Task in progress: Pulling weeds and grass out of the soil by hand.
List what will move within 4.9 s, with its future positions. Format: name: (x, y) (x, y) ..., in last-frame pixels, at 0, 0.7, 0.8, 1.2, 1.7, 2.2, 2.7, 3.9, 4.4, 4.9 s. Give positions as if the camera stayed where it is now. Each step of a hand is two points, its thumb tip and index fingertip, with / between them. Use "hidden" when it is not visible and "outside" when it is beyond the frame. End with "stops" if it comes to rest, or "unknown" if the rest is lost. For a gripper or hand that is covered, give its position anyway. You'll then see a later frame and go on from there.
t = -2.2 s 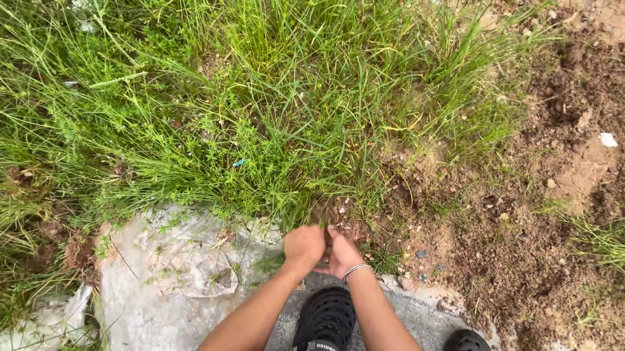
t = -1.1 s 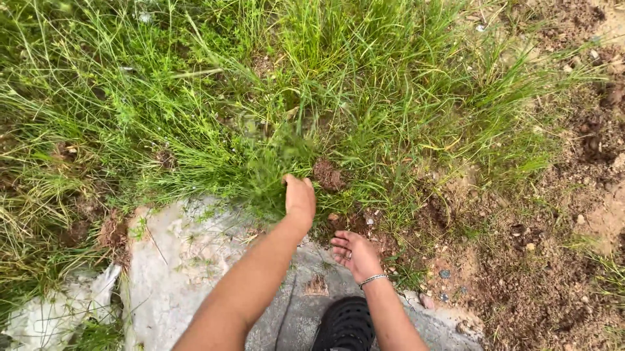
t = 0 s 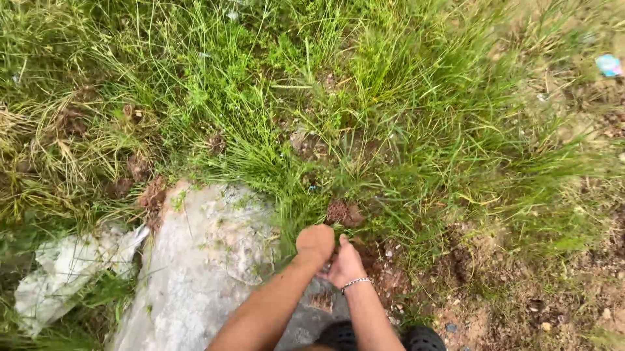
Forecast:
large bunch of grass with root clod: (327, 221) (315, 162) (308, 163) (299, 172) (308, 178) (292, 188) (298, 172) (301, 188) (314, 202) (325, 181)
left hand: (328, 234)/(324, 239) (301, 169)/(298, 165) (302, 175)/(297, 159) (292, 191)/(288, 174) (294, 196)/(291, 183) (279, 209)/(280, 210) (292, 198)/(286, 198) (309, 205)/(294, 206) (305, 211)/(305, 213) (324, 205)/(318, 206)
right hand: (341, 237)/(320, 244) (342, 199)/(329, 197) (343, 205)/(333, 202) (320, 219)/(309, 220) (318, 213)/(310, 218) (317, 212)/(307, 218) (307, 221)/(308, 217) (330, 211)/(333, 205) (327, 218)/(335, 223) (335, 203)/(340, 212)

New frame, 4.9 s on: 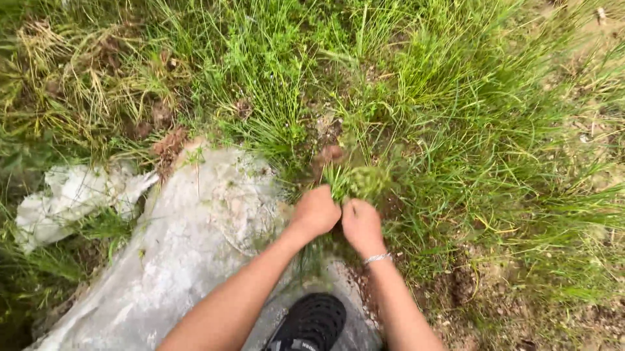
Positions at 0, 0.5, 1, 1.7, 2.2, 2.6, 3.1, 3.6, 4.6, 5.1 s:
large bunch of grass with root clod: (342, 180) (427, 114) (398, 168) (399, 174) (409, 185) (416, 200) (457, 191) (434, 213) (443, 234) (607, 318)
left hand: (334, 205)/(327, 204) (405, 154)/(395, 143) (405, 213)/(369, 170) (380, 202)/(366, 182) (391, 209)/(376, 185) (386, 213)/(376, 196) (436, 211)/(422, 190) (425, 243)/(411, 225) (422, 255)/(413, 239) (579, 342)/(560, 310)
right hand: (346, 206)/(348, 216) (426, 148)/(432, 171) (414, 201)/(414, 180) (417, 218)/(446, 196) (416, 230)/(422, 235) (428, 252)/(431, 258) (478, 239)/(486, 241) (436, 243)/(441, 245) (437, 263)/(432, 265) outside/(580, 350)

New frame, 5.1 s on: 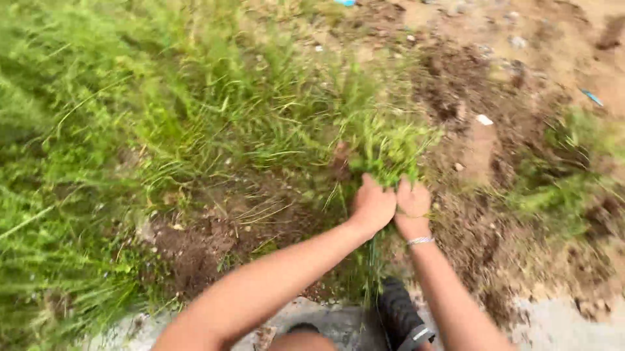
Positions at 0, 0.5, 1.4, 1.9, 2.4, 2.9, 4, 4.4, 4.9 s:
large bunch of grass with root clod: (381, 161) (597, 137) outside outside hidden hidden hidden hidden hidden
left hand: (386, 188)/(367, 178) (605, 164)/(569, 150) (610, 212)/(605, 192) (594, 203)/(587, 187) (404, 221)/(392, 202) (372, 244)/(369, 213) (310, 242)/(299, 230) (299, 244)/(291, 244) (300, 257)/(303, 258)
right hand: (402, 176)/(397, 184) (624, 149)/(605, 166) outside (609, 174)/(613, 167) (493, 163)/(487, 148) (390, 194)/(383, 191) (324, 220)/(325, 221) (304, 211)/(303, 208) (284, 210)/(284, 195)

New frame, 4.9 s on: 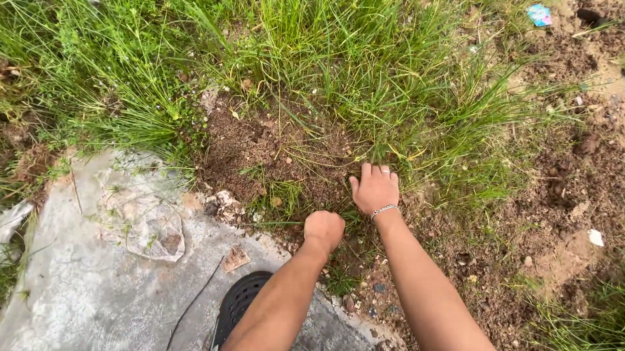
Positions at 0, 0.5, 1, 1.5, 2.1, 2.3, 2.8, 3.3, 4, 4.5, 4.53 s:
small grass tuft with roots: (279, 198) (279, 198) (279, 198) (279, 198) (290, 189) (298, 191) (317, 197) (467, 205) outside hidden hidden
left hand: (333, 228)/(333, 231) (324, 200)/(318, 205) (339, 117)/(317, 132) (274, 165)/(268, 170) (296, 177)/(283, 195) (302, 182)/(286, 196) (314, 190)/(306, 205) (453, 215)/(432, 220) outside (618, 298)/(608, 277) (587, 294)/(578, 275)
right hand: (352, 178)/(361, 165) (355, 194)/(357, 205) (326, 186)/(320, 202) (318, 202)/(309, 212) (296, 194)/(289, 202) (298, 196)/(293, 214) (320, 203)/(312, 221) (468, 213)/(453, 229) outside outside outside

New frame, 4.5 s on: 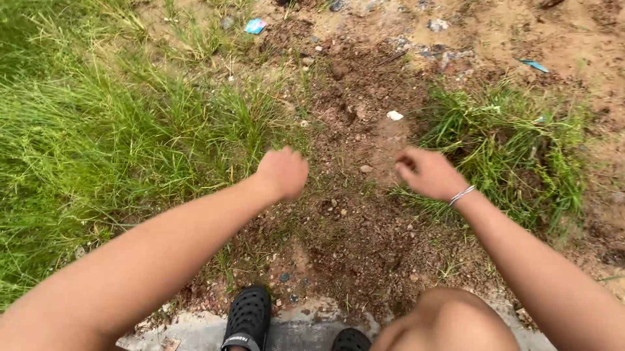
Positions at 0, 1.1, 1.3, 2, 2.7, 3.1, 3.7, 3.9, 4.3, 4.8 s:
pinch of tiny weeds with soil: hidden (325, 222) (344, 226) (381, 210) (361, 198) (369, 190) (365, 189) (368, 192) (361, 180) (370, 188)
thin grass sprigs: hidden hidden hidden hidden hidden hidden (299, 172) (299, 166) (301, 161) (309, 181)
left hand: (303, 182)/(297, 174) (307, 250)/(300, 244) (317, 252)/(310, 245) (341, 240)/(335, 232) (336, 202)/(328, 193) (332, 190)/(330, 193) (301, 186)/(297, 190) (308, 170)/(306, 174) (303, 162)/(303, 165) (297, 179)/(296, 185)
right hand: (398, 169)/(400, 161) (328, 229)/(327, 235) (353, 227)/(350, 233) (378, 208)/(382, 206) (355, 197)/(356, 197) (362, 190)/(364, 190) (360, 186)/(361, 184) (365, 190)/(365, 188) (358, 176)/(359, 177) (370, 184)/(369, 187)

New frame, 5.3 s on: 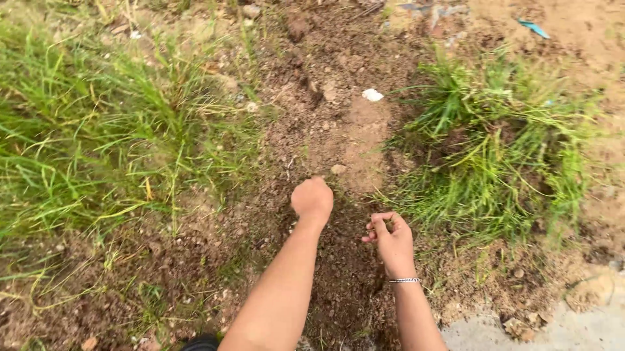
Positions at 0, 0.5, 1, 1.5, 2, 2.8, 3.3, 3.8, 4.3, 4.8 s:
pinch of tiny weeds with soil: (376, 221) (398, 231) hidden hidden hidden hidden hidden hidden hidden hidden
thin grass sprigs: (318, 179) (383, 226) (500, 163) hidden hidden hidden hidden hidden hidden hidden
left hand: (327, 181)/(316, 187) (379, 216)/(375, 227) (452, 178)/(434, 156) (304, 157)/(293, 150) (237, 176)/(242, 172) (246, 208)/(261, 177) (244, 223)/(249, 197) (221, 203)/(221, 181) (251, 188)/(258, 155) (249, 182)/(235, 169)
right hand: (377, 216)/(374, 219) (407, 222)/(402, 222) (512, 226)/(516, 213) (418, 214)/(409, 201) (363, 200)/(367, 176) (324, 199)/(330, 186) (317, 209)/(320, 196) (327, 218)/(323, 204) (294, 150)/(289, 145) (258, 173)/(257, 174)

